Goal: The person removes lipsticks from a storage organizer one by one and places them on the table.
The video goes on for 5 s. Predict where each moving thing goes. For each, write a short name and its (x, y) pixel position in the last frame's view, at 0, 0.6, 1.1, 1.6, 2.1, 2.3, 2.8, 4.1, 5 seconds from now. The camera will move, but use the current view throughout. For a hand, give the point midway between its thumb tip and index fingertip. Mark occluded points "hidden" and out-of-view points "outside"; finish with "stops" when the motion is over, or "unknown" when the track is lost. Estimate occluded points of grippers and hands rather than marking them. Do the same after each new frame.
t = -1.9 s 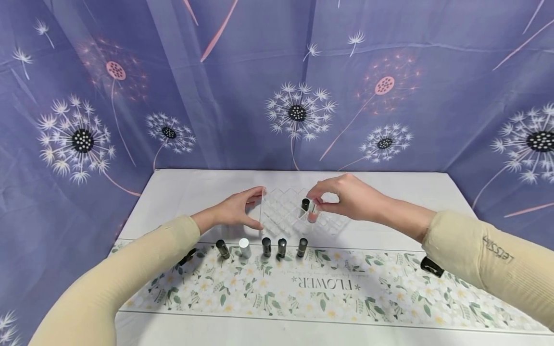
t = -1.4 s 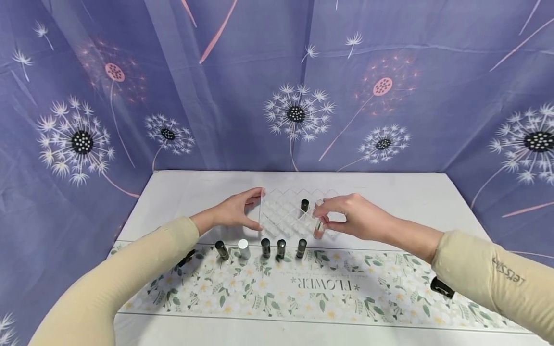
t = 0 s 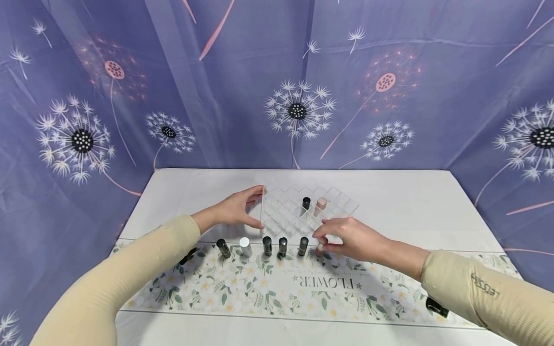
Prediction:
right hand: (325, 247) (322, 235) (323, 214) (317, 196) (312, 189) (310, 190) (305, 197) (304, 202) (308, 191)

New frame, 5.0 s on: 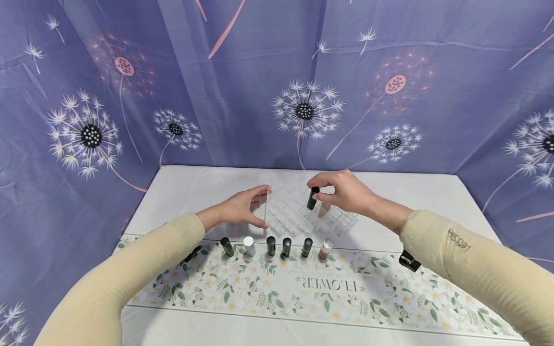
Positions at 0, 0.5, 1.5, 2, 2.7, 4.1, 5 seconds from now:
black lipstick: (313, 198) (315, 196) (336, 207) (344, 218) (350, 232) (344, 249) (345, 249)
right hand: (314, 192) (317, 189) (338, 200) (348, 212) (353, 227) (347, 245) (347, 244)

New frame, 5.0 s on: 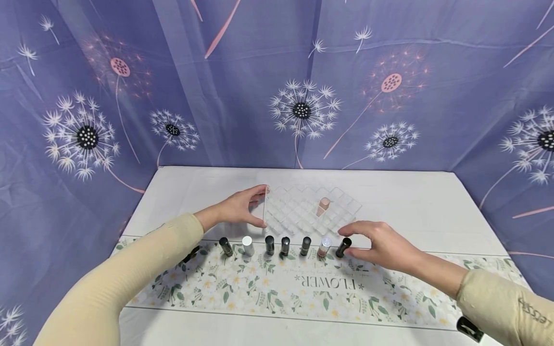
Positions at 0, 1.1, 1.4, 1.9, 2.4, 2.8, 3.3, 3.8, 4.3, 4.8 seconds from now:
right hand: (345, 243) (338, 211) (333, 205) (328, 198) (327, 197) (327, 197) (325, 200) stops

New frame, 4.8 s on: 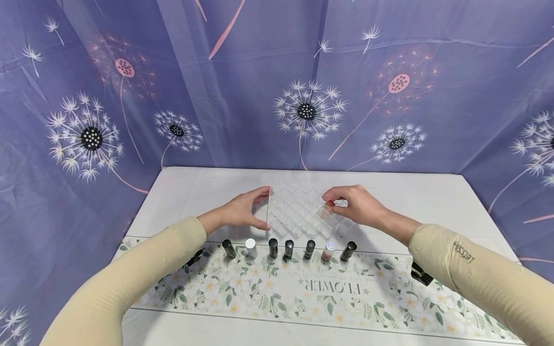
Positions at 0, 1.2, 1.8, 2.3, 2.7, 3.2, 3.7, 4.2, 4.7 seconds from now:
nude pink lipstick: (327, 208) (334, 199) (346, 204) (357, 210) (369, 220) (376, 237) (374, 248) (371, 252) (371, 252)
right hand: (330, 205) (337, 194) (349, 198) (361, 205) (374, 215) (381, 232) (381, 244) (378, 247) (377, 249)

